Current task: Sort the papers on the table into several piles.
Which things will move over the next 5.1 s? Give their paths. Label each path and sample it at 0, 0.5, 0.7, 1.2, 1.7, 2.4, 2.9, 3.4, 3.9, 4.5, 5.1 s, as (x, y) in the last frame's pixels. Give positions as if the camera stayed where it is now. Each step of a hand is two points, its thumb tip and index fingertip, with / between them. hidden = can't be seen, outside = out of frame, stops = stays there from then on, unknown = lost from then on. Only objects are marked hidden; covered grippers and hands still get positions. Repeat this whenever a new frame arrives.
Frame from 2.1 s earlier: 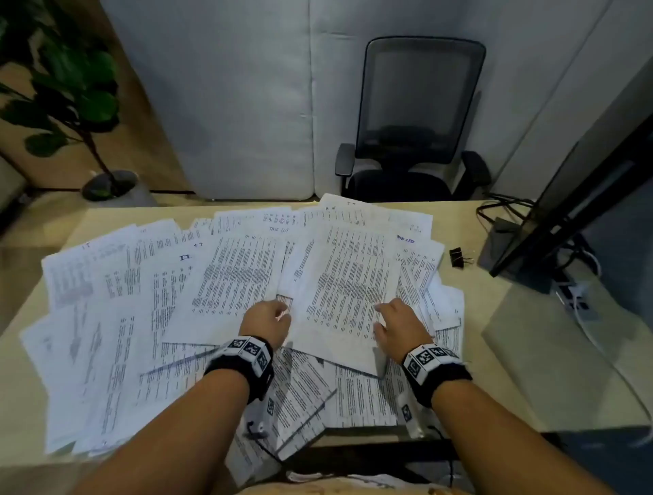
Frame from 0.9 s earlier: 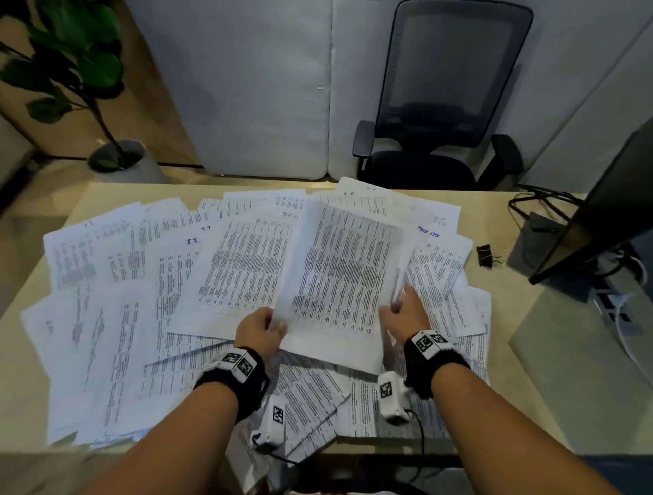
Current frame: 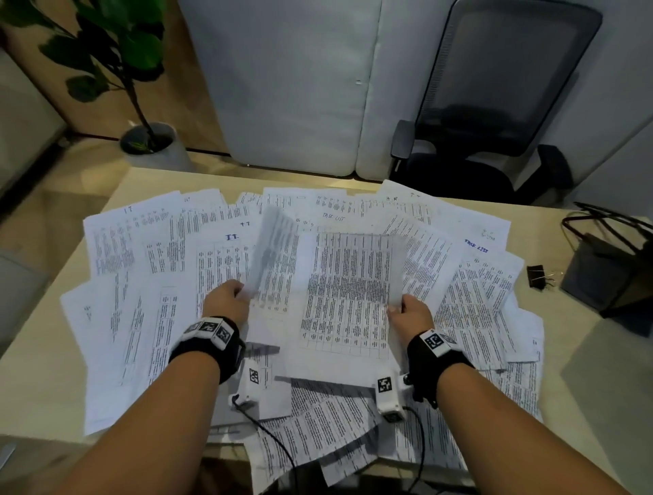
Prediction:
stack of printed sheets: (342, 304) (320, 291) (320, 286) (349, 265) (372, 241) (378, 275) (336, 309) (347, 287) (389, 312) (381, 310) (392, 289)
printed table sheet: hidden hidden hidden hidden hidden hidden (406, 262) (424, 258) hidden hidden hidden
sheet marked TASK LIST: hidden hidden hidden hidden hidden hidden (482, 286) (482, 286) (466, 302) (456, 292) (473, 233)
left hand: (244, 291)/(244, 294) (269, 307)/(268, 297) (258, 294)/(261, 294) (289, 278)/(288, 296) (318, 272)/(325, 263) (340, 295)/(317, 272) (294, 315)/(291, 310) (305, 289)/(307, 285) (352, 309)/(333, 294) (339, 314)/(335, 311) (352, 294)/(352, 294)
right hand: (393, 304)/(393, 309) (401, 298)/(405, 287) (420, 313)/(456, 291) (433, 304)/(423, 296) (428, 269)/(443, 242) (421, 300)/(426, 287) (430, 300)/(433, 292) (449, 287)/(443, 286) (481, 312)/(475, 307) (492, 305)/(492, 303) (498, 276)/(495, 269)

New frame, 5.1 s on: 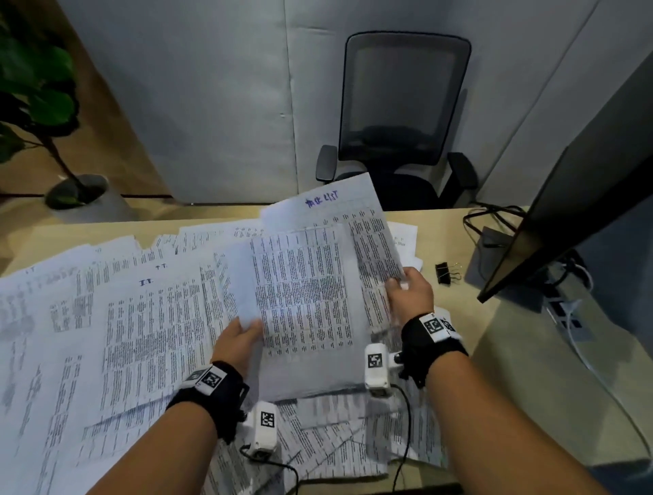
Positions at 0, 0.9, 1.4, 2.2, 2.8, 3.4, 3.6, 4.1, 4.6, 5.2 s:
stack of printed sheets: (301, 308) (293, 300) (265, 296) (253, 354) (260, 350) (281, 347) (260, 363) (268, 356) (289, 338) (263, 352)
sheet marked TASK LIST: (352, 245) (299, 223) hidden hidden hidden hidden hidden hidden hidden hidden
sheet marked IT: (153, 342) (153, 342) (153, 342) (154, 333) (163, 332) (222, 339) (254, 347) (270, 347) (302, 329) hidden
sheet marked IT: hidden hidden hidden hidden hidden (84, 339) (84, 339) (134, 324) (167, 326) (223, 356)
small bunch of printed sheets: hidden hidden hidden hidden hidden (76, 407) (76, 407) (76, 407) (76, 407) (133, 391)
left hand: (260, 320)/(262, 320) (246, 316)/(241, 295) (225, 312)/(211, 286) (134, 375)/(115, 359) (95, 373)/(101, 372) (150, 377)/(152, 371) (184, 375)/(188, 374) (140, 369)/(130, 369) (140, 377)/(139, 376) (101, 412)/(86, 396)
right hand: (392, 280)/(389, 274) (341, 323)/(352, 276) (319, 303)/(318, 270) (297, 332)/(295, 328) (305, 332)/(303, 331) (296, 315)/(301, 323) (289, 338)/(303, 322) (309, 341)/(319, 317) (335, 330)/(329, 314) (318, 346)/(325, 318)

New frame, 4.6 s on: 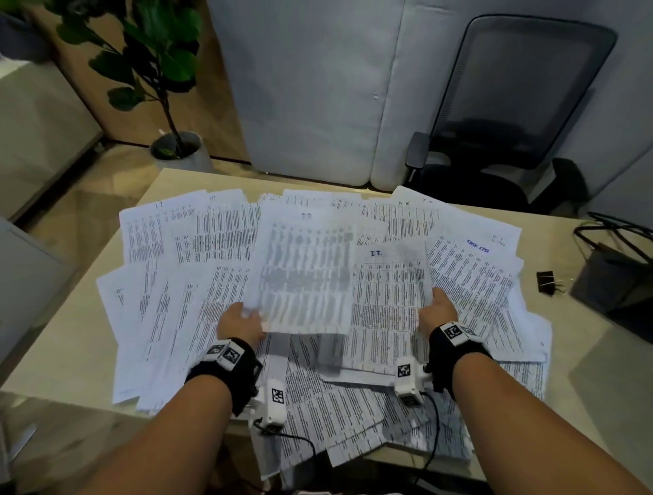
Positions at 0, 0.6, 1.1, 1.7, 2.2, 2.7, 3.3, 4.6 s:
stack of printed sheets: (380, 311) (352, 318) (352, 316) (353, 318) (353, 316) (390, 326) (385, 291) (396, 262)
sheet marked IT: (304, 270) (343, 310) (337, 309) (340, 311) (345, 312) hidden hidden hidden
small bunch of printed sheets: (222, 301) (245, 324) (245, 326) (245, 326) (253, 303) (349, 266) hidden hidden
left hand: (252, 314)/(248, 313) (216, 335)/(203, 319) (219, 344)/(197, 338) (222, 346)/(202, 337) (203, 305)/(213, 280) (280, 265)/(282, 225) (336, 289)/(320, 266) (352, 271)/(350, 269)
right hand: (430, 313)/(422, 297) (410, 325)/(418, 300) (406, 326)/(413, 304) (408, 327)/(415, 300) (416, 325)/(416, 302) (432, 331)/(425, 311) (431, 298)/(432, 282) (448, 276)/(449, 268)

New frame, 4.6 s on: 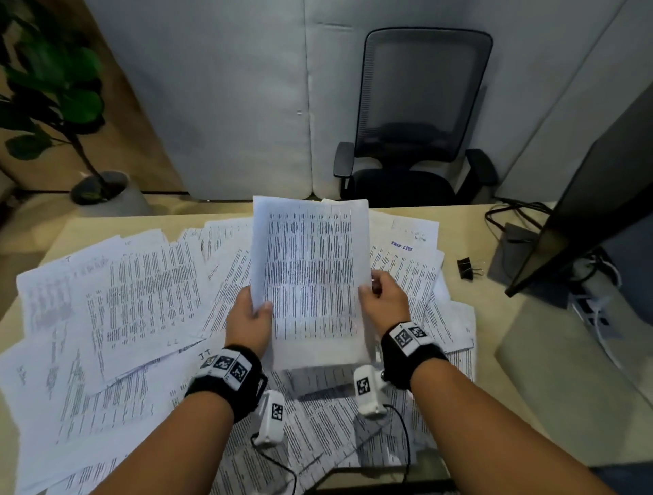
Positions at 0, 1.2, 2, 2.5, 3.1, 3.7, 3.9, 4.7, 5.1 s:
stack of printed sheets: (311, 281) (315, 324) (303, 361) (289, 337) (273, 335) (272, 339) (269, 341) (250, 292) (244, 301)
sheet marked TASK LIST: (406, 278) (395, 302) (322, 298) (306, 319) (274, 334) (273, 338) (270, 340) hidden hidden
sheet marked H.R.: hidden hidden hidden hidden (344, 301) (347, 289) (312, 258) (253, 291) (244, 304)
left hand: (268, 299)/(266, 297) (275, 338)/(271, 339) (261, 317)/(274, 325) (246, 332)/(244, 351) (231, 356)/(223, 334) (221, 362)/(221, 335) (219, 361)/(224, 336) (192, 314)/(179, 288) (205, 329)/(193, 307)
right hand: (364, 284)/(363, 277) (440, 316)/(441, 307) (372, 273)/(377, 264) (353, 312)/(353, 318) (372, 308)/(374, 305) (388, 269)/(382, 263) (371, 246)/(363, 238) (295, 296)/(305, 270) (284, 318)/(283, 296)

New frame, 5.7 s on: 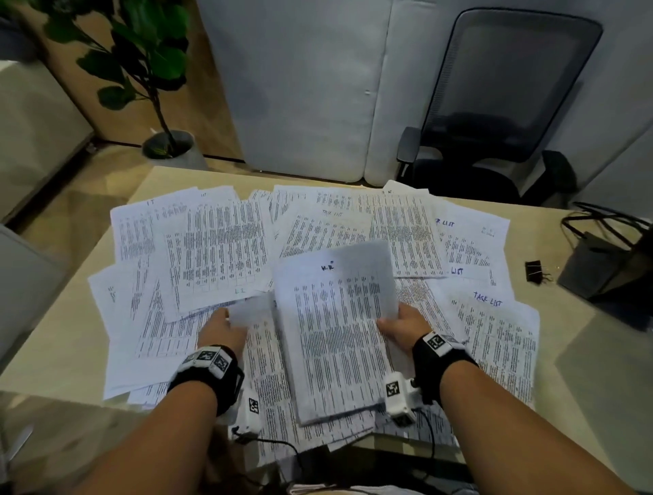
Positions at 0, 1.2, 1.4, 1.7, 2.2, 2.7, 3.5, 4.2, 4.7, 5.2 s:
stack of printed sheets: (339, 332) (324, 262) (318, 298) (318, 302) (328, 321) (326, 323) (325, 324) (350, 322) (363, 269) (338, 281)
sheet marked H.R.: (339, 332) (324, 262) (318, 298) (318, 302) (328, 321) (326, 323) (325, 324) hidden hidden hidden
sheet marked IT: hidden (422, 306) (413, 314) (396, 331) (414, 340) (421, 356) (433, 305) (359, 320) (364, 269) (339, 280)
left hand: (239, 327)/(234, 323) (286, 265)/(281, 256) (277, 299)/(274, 292) (281, 301)/(273, 293) (290, 325)/(287, 318) (288, 324)/(284, 316) (287, 328)/(284, 312) (310, 313)/(308, 291) (333, 251)/(310, 234) (298, 283)/(290, 269)
right hand: (376, 322)/(376, 312) (390, 310)/(398, 294) (384, 344)/(398, 314) (425, 317)/(424, 321) (457, 334)/(456, 314) (465, 335)/(469, 346) (520, 306)/(507, 298) (396, 300)/(407, 305) (399, 281)/(416, 256) (411, 284)/(405, 274)

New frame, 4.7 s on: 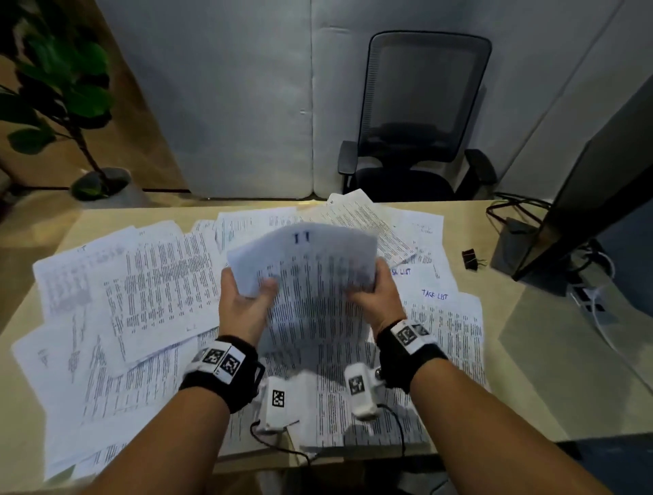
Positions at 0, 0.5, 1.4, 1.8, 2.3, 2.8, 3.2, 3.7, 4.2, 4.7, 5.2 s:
stack of printed sheets: (308, 286) (292, 300) (300, 329) (310, 322) (320, 336) (302, 331) (294, 333) (296, 336) (296, 339) (293, 344) (306, 346)
sheet marked IT: (308, 286) (292, 299) (281, 338) hidden hidden hidden hidden hidden hidden hidden hidden
sheet marked H.R.: (367, 223) (367, 223) (323, 261) (321, 300) (331, 328) (316, 327) (306, 330) (306, 332) (300, 335) hidden hidden
pair of sheets marked TASK LIST: (449, 337) (449, 337) (449, 337) (449, 337) (434, 354) (419, 350) (405, 350) (416, 304) (336, 235) (302, 317) (302, 326)
left hand: (275, 273)/(251, 260) (251, 309)/(241, 296) (263, 320)/(244, 291) (283, 315)/(260, 304) (285, 340)/(275, 306) (269, 339)/(257, 309) (260, 345)/(250, 316) (259, 346)/(250, 322) (267, 332)/(249, 320) (266, 336)/(250, 321) (263, 338)/(246, 318)
right hand: (344, 291)/(356, 264) (362, 291)/(356, 282) (320, 323)/(317, 320) (362, 338)/(356, 302) (434, 346)/(448, 314) (422, 344)/(446, 314) (438, 321)/(434, 315) (456, 283)/(453, 281) (397, 214)/(391, 206) (354, 279)/(355, 284) (364, 300)/(360, 288)

